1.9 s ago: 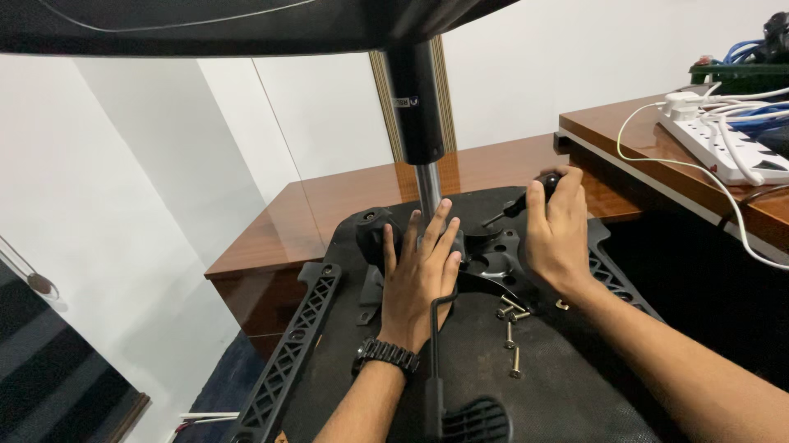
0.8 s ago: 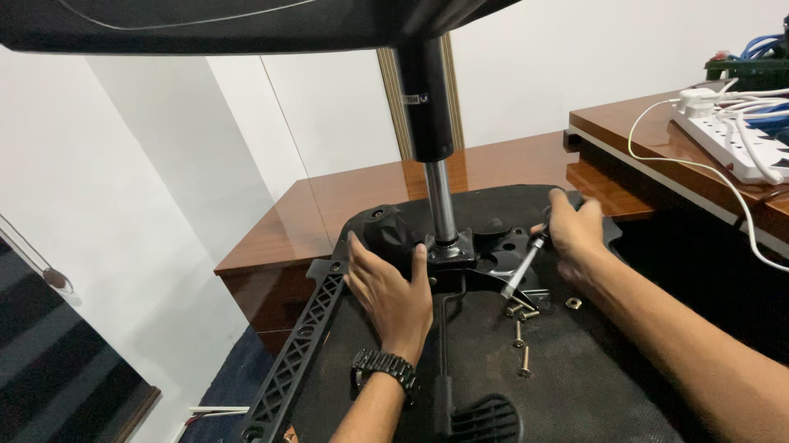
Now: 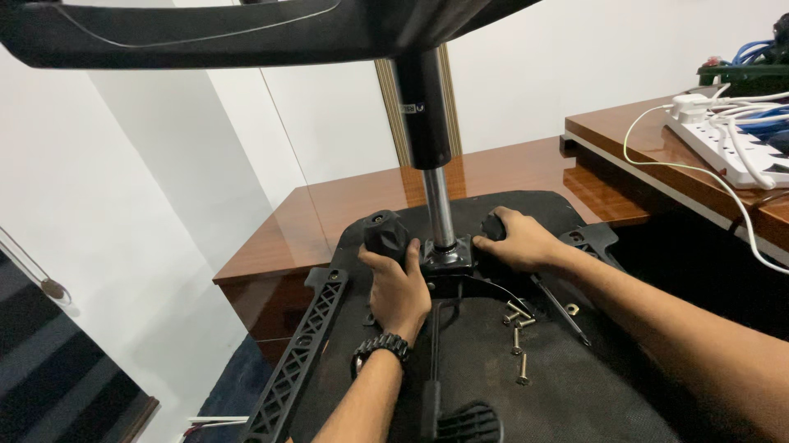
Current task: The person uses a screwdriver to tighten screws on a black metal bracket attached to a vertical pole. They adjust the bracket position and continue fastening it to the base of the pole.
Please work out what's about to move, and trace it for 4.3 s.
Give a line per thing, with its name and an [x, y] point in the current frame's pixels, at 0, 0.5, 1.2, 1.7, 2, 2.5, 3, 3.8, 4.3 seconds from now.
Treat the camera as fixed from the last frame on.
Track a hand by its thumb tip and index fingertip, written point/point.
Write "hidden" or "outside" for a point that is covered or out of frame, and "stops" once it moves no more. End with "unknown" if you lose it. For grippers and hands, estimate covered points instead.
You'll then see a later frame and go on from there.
black-handled screwdriver: [534, 276] [545, 283] [508, 244] [506, 242] [503, 239] [501, 235] [508, 239] [514, 256] [540, 278]
left hand: [414, 240]/[363, 242] [414, 235]/[370, 225] [517, 242]/[463, 229] [542, 280]/[483, 289] [516, 284]/[471, 286] [503, 289]/[453, 280] [470, 297]/[440, 276] [448, 307]/[425, 271] [425, 298]/[419, 268]
right hand: [474, 241]/[494, 214] [480, 247]/[495, 226] [485, 254]/[501, 245] [484, 252]/[501, 245] [482, 249]/[500, 247] [481, 247]/[502, 244] [487, 253]/[510, 247] [497, 266]/[514, 264] [485, 269]/[512, 272]

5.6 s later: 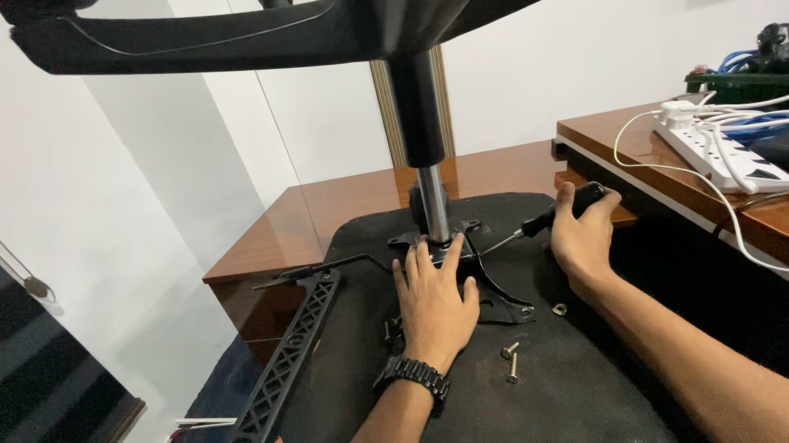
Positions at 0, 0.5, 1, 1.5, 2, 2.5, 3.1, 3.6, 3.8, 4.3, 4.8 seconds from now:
left hand: [471, 279]/[455, 234] [466, 277]/[450, 234] [472, 278]/[455, 231] [504, 287]/[483, 247] [506, 287]/[486, 248] [505, 288]/[487, 254] stops
right hand: [562, 183]/[590, 194] [581, 192]/[589, 195] [587, 199]/[595, 195] [558, 189]/[591, 190] [581, 178]/[596, 186] [586, 177]/[600, 186] [580, 184]/[596, 192] [579, 186]/[597, 189] [578, 190]/[607, 173] [575, 187]/[609, 173] [572, 187]/[613, 169]

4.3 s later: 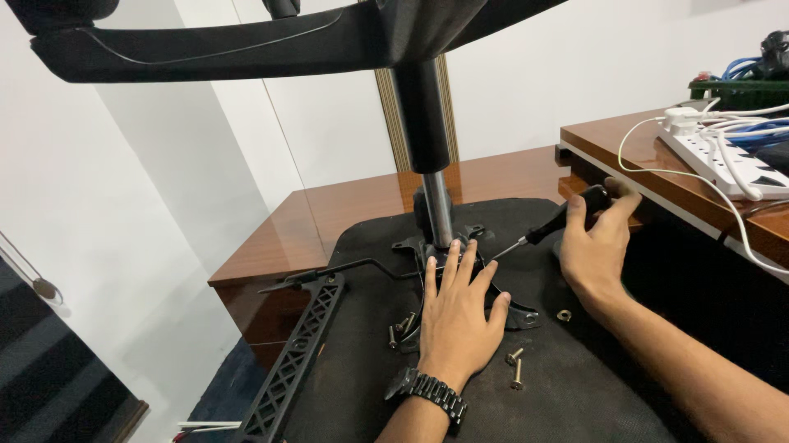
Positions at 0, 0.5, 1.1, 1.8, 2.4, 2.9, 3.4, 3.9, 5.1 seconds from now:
right hand: [577, 195]/[610, 182] [574, 195]/[615, 178] [571, 198]/[616, 187] [591, 205]/[604, 196] [584, 198]/[597, 204] [594, 203]/[597, 207] [585, 208]/[600, 193] [574, 195]/[613, 175] [583, 196]/[608, 180]

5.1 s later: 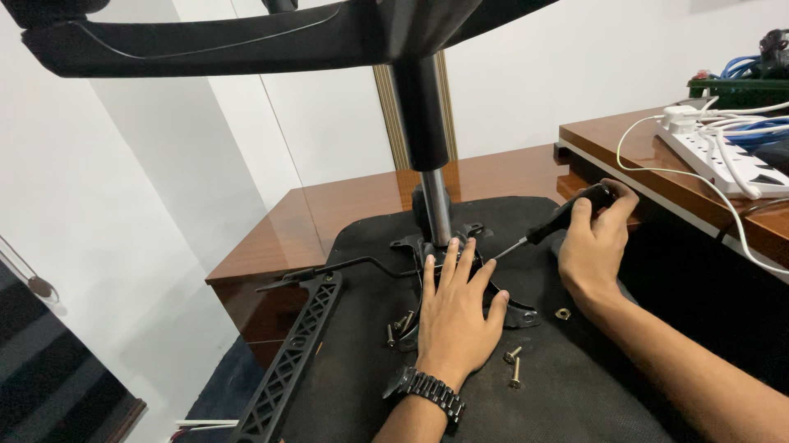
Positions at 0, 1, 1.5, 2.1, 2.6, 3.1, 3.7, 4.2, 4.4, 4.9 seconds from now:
right hand: [584, 194]/[609, 179] [576, 199]/[608, 180] [583, 197]/[617, 182] [589, 200]/[612, 202] [593, 189]/[606, 201] [599, 193]/[606, 207] [602, 193]/[604, 203] [588, 199]/[617, 192] [583, 192]/[606, 200] [578, 197]/[615, 203]

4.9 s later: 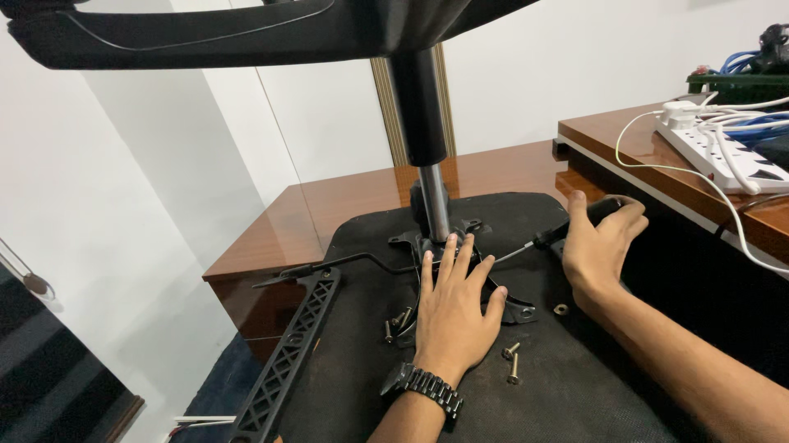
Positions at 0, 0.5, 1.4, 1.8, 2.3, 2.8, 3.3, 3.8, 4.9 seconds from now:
right hand: [578, 192]/[615, 198] [586, 193]/[610, 192] [594, 200]/[602, 207] [590, 199]/[622, 196] [584, 198]/[610, 201] [583, 203]/[605, 207] [588, 200]/[608, 203] [588, 202]/[606, 205] [578, 203]/[600, 214]

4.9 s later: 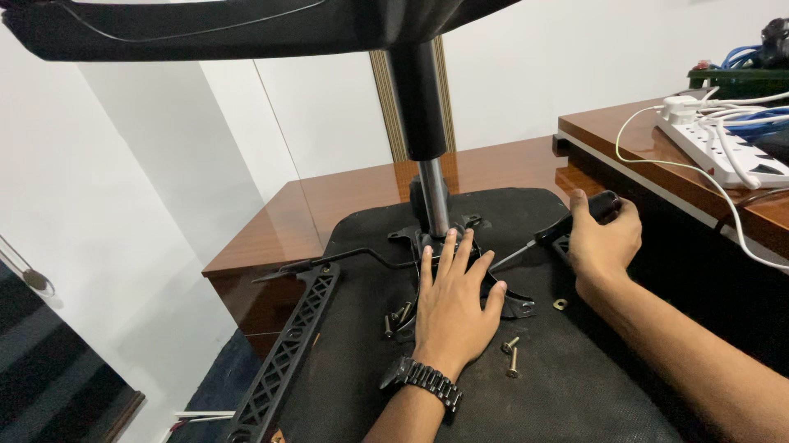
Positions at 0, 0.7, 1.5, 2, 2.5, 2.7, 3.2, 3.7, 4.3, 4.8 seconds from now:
black-handled screwdriver: [554, 231] [555, 234] [545, 198] [516, 209] [516, 210] [511, 209] [514, 209] stops
right hand: [578, 198]/[600, 208] [594, 199]/[629, 201] [556, 183]/[592, 160] [540, 190]/[555, 178] [539, 193]/[554, 183] [525, 202]/[534, 181] [532, 197]/[547, 175] [537, 197]/[551, 173] [545, 196]/[553, 175] [537, 200]/[544, 185]

